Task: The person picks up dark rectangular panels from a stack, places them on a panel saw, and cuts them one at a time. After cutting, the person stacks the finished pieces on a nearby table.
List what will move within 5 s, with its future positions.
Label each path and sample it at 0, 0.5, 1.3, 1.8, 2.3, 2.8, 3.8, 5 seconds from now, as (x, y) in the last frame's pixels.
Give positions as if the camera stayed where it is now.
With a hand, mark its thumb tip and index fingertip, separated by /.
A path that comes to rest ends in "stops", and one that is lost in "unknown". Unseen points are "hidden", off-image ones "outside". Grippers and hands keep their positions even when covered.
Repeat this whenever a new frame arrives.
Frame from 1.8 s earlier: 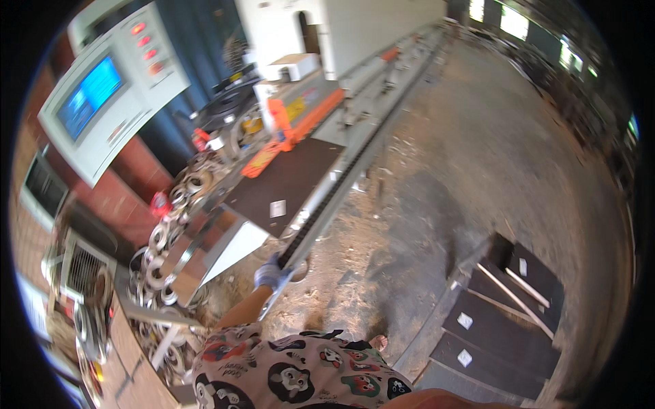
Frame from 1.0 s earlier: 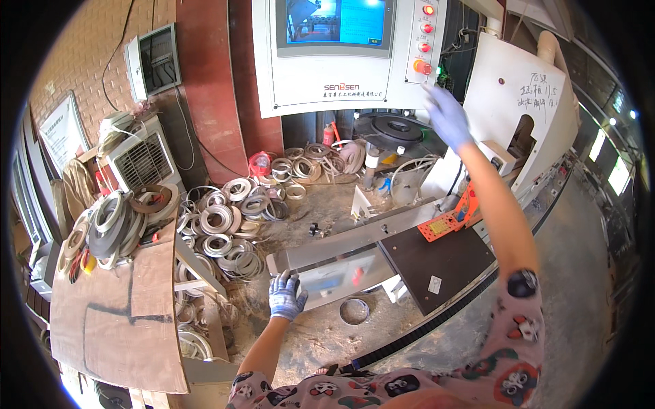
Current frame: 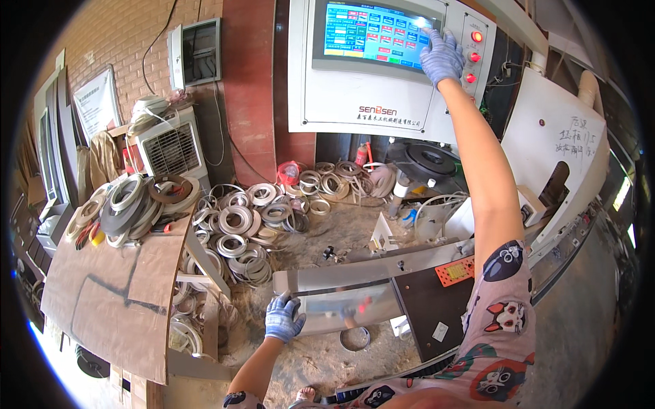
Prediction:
dark rectangular panel with white label: hidden hidden hidden hidden hidden hidden (471, 373) (427, 292)
left hand: (305, 316)/(298, 301) (304, 316)/(297, 301) (300, 312)/(297, 295) (413, 373)/(413, 346) outside/(425, 390) (420, 407)/(425, 391) (381, 374)/(383, 368) (379, 314)/(384, 296)
right hand: (425, 48)/(425, 29) (384, 44)/(381, 19) outside outside outside outside (421, 394)/(419, 384) outside

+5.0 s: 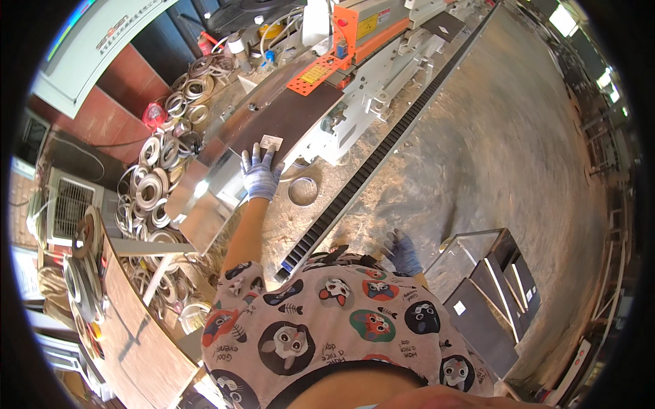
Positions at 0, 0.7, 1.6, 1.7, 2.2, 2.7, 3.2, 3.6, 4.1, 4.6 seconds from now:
dark rectangular panel with white label: (287, 118) (339, 99) hidden hidden hidden hidden hidden hidden hidden hidden
short narrow dark panel: (515, 284) (515, 284) (516, 297) (513, 285) (418, 200) (257, 123) (257, 111) (264, 103) (282, 88) hidden
long thin dark strip: (501, 291) (501, 291) (501, 291) (501, 291) (501, 291) (501, 291) (501, 291) (501, 291) (501, 291) (505, 308)
left hand: (281, 166)/(272, 147) (298, 132)/(285, 116) (361, 195)/(362, 171) (389, 208)/(383, 187) (405, 204)/(404, 206) (245, 148)/(244, 152) (250, 138)/(243, 129) (257, 128)/(249, 121) (263, 111)/(255, 106) (320, 137)/(317, 126)
right hand: (399, 235)/(396, 230) (430, 268)/(427, 265) (509, 271)/(524, 255) (500, 266)/(515, 246) (418, 227)/(436, 198) (397, 239)/(403, 223) (387, 247)/(395, 235) (390, 251)/(399, 240) (409, 268)/(419, 263) (477, 274)/(492, 264)

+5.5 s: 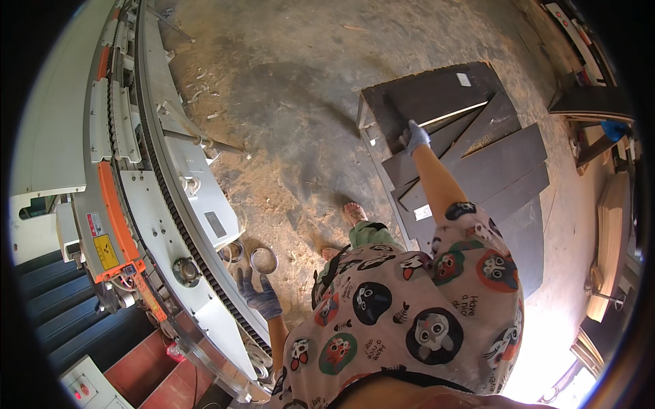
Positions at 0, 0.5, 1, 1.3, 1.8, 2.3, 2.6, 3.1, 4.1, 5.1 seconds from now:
dark rectangular panel with corner label: (435, 97) (225, 274) (213, 311) (194, 296) (182, 281) (175, 242) hidden hidden hidden hidden
long thin dark strip: (464, 141) (464, 141) (464, 141) (464, 141) (464, 141) (464, 141) (468, 146) (450, 145) (217, 325) (205, 325)
left hand: (263, 274)/(250, 269) (288, 259)/(286, 247) (244, 309)/(236, 315) (235, 284)/(217, 287) (217, 266)/(201, 267) (189, 249)/(176, 251) (221, 240)/(199, 239) (297, 224)/(279, 212) (213, 309)/(214, 304) (204, 308)/(191, 308)
right hand: (407, 123)/(407, 126) (304, 270)/(292, 256) (225, 257)/(224, 253) (203, 251)/(206, 246) (270, 218)/(264, 211) (418, 169)/(430, 162) (428, 163)/(448, 165) (420, 174)/(426, 164) (306, 239)/(293, 228) (321, 240)/(314, 226)

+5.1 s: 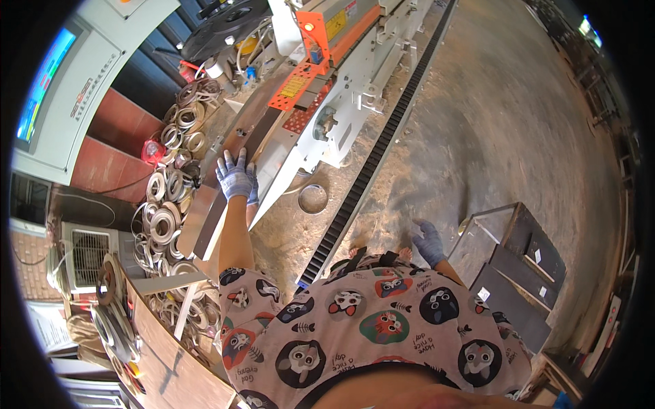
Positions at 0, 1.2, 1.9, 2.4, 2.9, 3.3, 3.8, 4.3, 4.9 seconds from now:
long thin dark strip: (237, 174) (273, 125) hidden hidden hidden hidden hidden hidden hidden
small dark panel with white label: (542, 256) (542, 256) (544, 253) (542, 255) (537, 253) (499, 223) (322, 151) (243, 148) (252, 126)
left hand: (252, 165)/(243, 150) (319, 147)/(309, 130) (400, 194)/(404, 175) (401, 199)/(398, 181) (405, 216)/(404, 197) (469, 228)/(469, 227) (271, 192)/(277, 185) (231, 189)/(205, 190) (256, 161)/(238, 149)
right hand: (410, 235)/(414, 221) (499, 251)/(506, 256) (518, 254)/(524, 249) (516, 253)/(523, 250) (511, 247)/(519, 247) (465, 246)/(477, 240) (434, 232)/(440, 217) (399, 236)/(402, 224) (398, 238)/(405, 231)

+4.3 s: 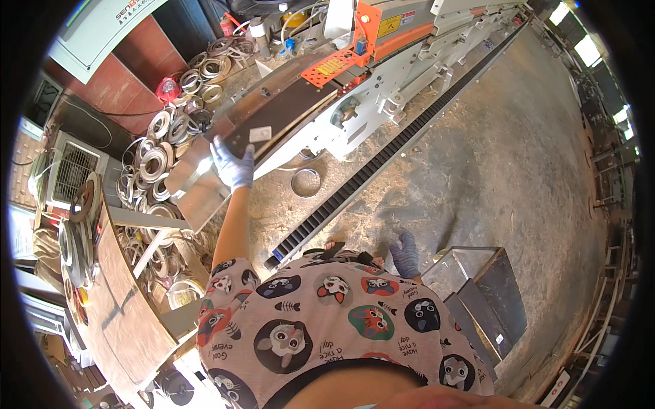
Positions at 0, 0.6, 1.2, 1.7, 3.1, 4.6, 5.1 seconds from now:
small dark panel with white label: (276, 115) (291, 96) (329, 82) hidden hidden hidden hidden
long narrow dark panel: (485, 317) (485, 317) (485, 317) (484, 318) (269, 153) (256, 99) (294, 69)
long dark panel with white label: (441, 369) (441, 369) (441, 369) (441, 369) (441, 369) (441, 369) (428, 374)
left hand: (249, 149)/(223, 141) (281, 130)/(267, 114) (310, 94)/(297, 76) (350, 212)/(356, 191) (190, 203)/(203, 199) (256, 119)/(247, 101) (322, 129)/(320, 104)
right hand: (388, 241)/(393, 230) (386, 242)/(394, 238) (408, 316)/(414, 321) (459, 302)/(474, 290) (387, 238)/(405, 219) (376, 267)/(392, 260) (388, 347)/(385, 359)

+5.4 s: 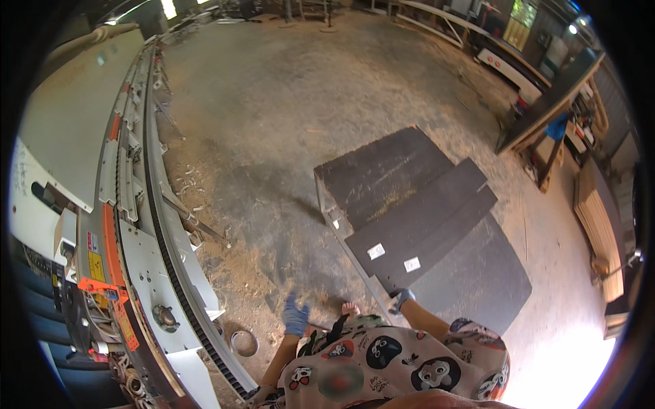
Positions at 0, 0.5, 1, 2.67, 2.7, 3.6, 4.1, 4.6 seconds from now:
long dark panel with white label: (440, 240) (427, 243) (349, 298) outside outside (159, 391) (142, 393) hidden
long wide dark panel with white label: (418, 216) (418, 216) (418, 216) (418, 216) (418, 216) (418, 216) (428, 225) (360, 304)
left hand: (300, 307)/(286, 294) (369, 291)/(364, 286) (278, 360)/(274, 352) outside outside (168, 384)/(151, 380) (253, 376)/(231, 363) (279, 362)/(279, 348)
right hand: (383, 296)/(383, 295) (381, 292)/(376, 293) (388, 263)/(373, 265) (286, 345)/(284, 343) (288, 344)/(286, 342) (377, 296)/(374, 297) (376, 273)/(371, 278) (346, 323)/(334, 328)

